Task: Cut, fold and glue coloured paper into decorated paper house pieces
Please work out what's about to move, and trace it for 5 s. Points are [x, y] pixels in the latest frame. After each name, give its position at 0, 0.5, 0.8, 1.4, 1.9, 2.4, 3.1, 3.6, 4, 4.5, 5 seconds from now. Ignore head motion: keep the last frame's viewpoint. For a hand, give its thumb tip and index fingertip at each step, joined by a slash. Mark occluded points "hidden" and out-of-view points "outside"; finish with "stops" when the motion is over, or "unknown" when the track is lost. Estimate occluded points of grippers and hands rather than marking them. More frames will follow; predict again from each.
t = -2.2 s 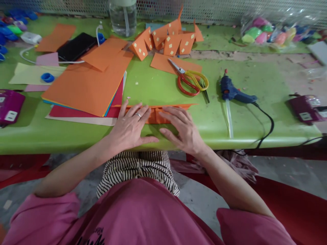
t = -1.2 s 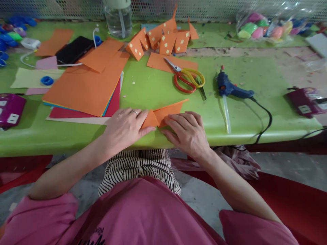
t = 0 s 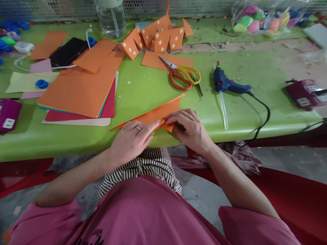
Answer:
left hand: [150, 133]/[158, 122] [147, 123]/[153, 111] [148, 125]/[151, 122] [157, 127]/[158, 121] [157, 128]/[159, 119] [156, 126]/[157, 120] [157, 121]/[155, 119] [153, 116]/[155, 116] [148, 116]/[151, 115] [151, 117]/[155, 113] [150, 116]/[156, 110]
right hand: [169, 125]/[164, 125] [166, 119]/[163, 109] [163, 119]/[159, 117] [163, 126]/[159, 122] [165, 122]/[162, 124] [163, 124]/[162, 123] [163, 119]/[164, 122] [166, 118]/[167, 121] [167, 118]/[168, 121] [164, 120]/[164, 121] [163, 119]/[164, 122]

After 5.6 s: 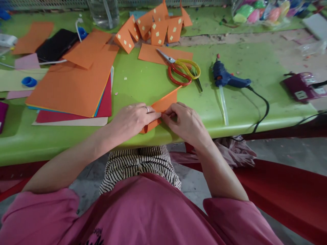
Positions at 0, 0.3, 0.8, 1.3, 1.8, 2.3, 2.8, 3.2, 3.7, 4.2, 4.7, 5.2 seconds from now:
left hand: [148, 117]/[158, 114] [149, 117]/[159, 114] [148, 117]/[159, 115] [151, 118]/[157, 116] [151, 119]/[157, 116] [146, 119]/[158, 116] [148, 119]/[156, 119] [147, 120]/[158, 116] [148, 120]/[156, 118] [137, 112]/[156, 110] [139, 113]/[153, 113] [140, 116]/[155, 113]
right hand: [164, 115]/[167, 117] [169, 114]/[165, 112] [167, 115]/[166, 116] [166, 117]/[169, 120] [168, 117]/[167, 117] [166, 118]/[175, 123] [163, 121]/[172, 122] [161, 115]/[176, 119] [162, 120]/[174, 122] [160, 116]/[165, 117] [160, 113]/[168, 120] [161, 113]/[169, 120]

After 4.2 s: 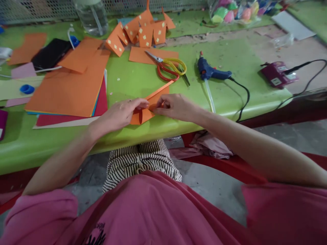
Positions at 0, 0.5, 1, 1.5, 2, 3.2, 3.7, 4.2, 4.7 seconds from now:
folded orange paper piece with centre slit: [150, 106] [149, 107] [150, 105] [151, 105] [150, 104] [145, 109] [144, 109] [144, 112] [144, 114]
left hand: [132, 109]/[149, 105] [134, 110]/[147, 109] [135, 113]/[149, 109] [135, 113]/[149, 107] [140, 113]/[150, 111] [138, 116]/[138, 116] [136, 112]/[133, 117] [133, 108]/[130, 111] [125, 120]/[133, 111]
right hand: [154, 111]/[159, 111] [154, 108]/[161, 114] [154, 108]/[162, 114] [155, 108]/[160, 114] [154, 110]/[156, 109] [151, 109]/[146, 107] [148, 108]/[144, 109] [138, 109]/[138, 109] [139, 110]/[139, 113]

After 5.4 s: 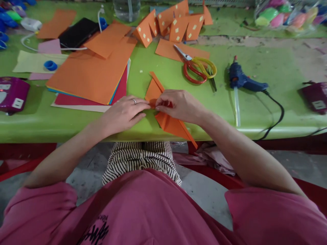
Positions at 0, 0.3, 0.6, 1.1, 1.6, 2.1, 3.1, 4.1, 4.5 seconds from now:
left hand: [145, 113]/[149, 108] [145, 113]/[149, 110] [144, 113]/[151, 108] [145, 112]/[148, 110] [144, 112]/[148, 111] [144, 112]/[149, 109] [148, 104]/[147, 105] [151, 103]/[150, 104] [153, 104]/[148, 104]
right hand: [157, 107]/[155, 109] [156, 106]/[154, 108] [154, 105]/[155, 108] [157, 108]/[153, 110] [155, 108]/[152, 108] [156, 109]/[155, 107] [167, 107]/[158, 109] [166, 107]/[156, 111] [165, 109]/[155, 111]

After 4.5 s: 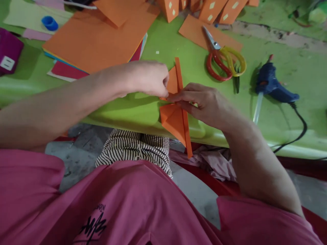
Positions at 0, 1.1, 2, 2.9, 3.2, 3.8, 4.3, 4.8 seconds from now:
right hand: [178, 102]/[165, 103] [177, 101]/[165, 101] [175, 103]/[165, 101] [180, 104]/[167, 101] [182, 104]/[168, 99] [186, 101]/[174, 100] [186, 104]/[170, 99] [188, 105]/[171, 101]

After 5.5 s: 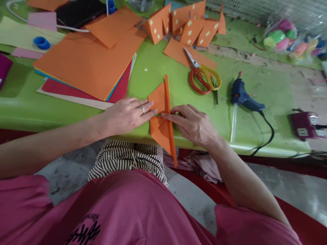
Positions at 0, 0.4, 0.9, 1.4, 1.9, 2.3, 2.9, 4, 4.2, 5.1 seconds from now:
folded orange paper piece with centre slit: [162, 117] [162, 117] [162, 118] [173, 108] [166, 72] [165, 73] [158, 109] [163, 104] stops
left hand: [143, 113]/[155, 111] [143, 114]/[155, 111] [139, 112]/[147, 110] [155, 108]/[160, 110] [144, 78]/[136, 79] [137, 78]/[137, 80] [141, 117]/[154, 110] [162, 103]/[163, 103] stops
right hand: [177, 117]/[161, 115] [176, 117]/[162, 115] [185, 123]/[171, 115] [204, 122]/[208, 105] [185, 95]/[174, 99] [179, 98]/[169, 112] [169, 131]/[164, 127] [167, 111]/[167, 113] [167, 111]/[168, 113] [169, 112]/[169, 115]

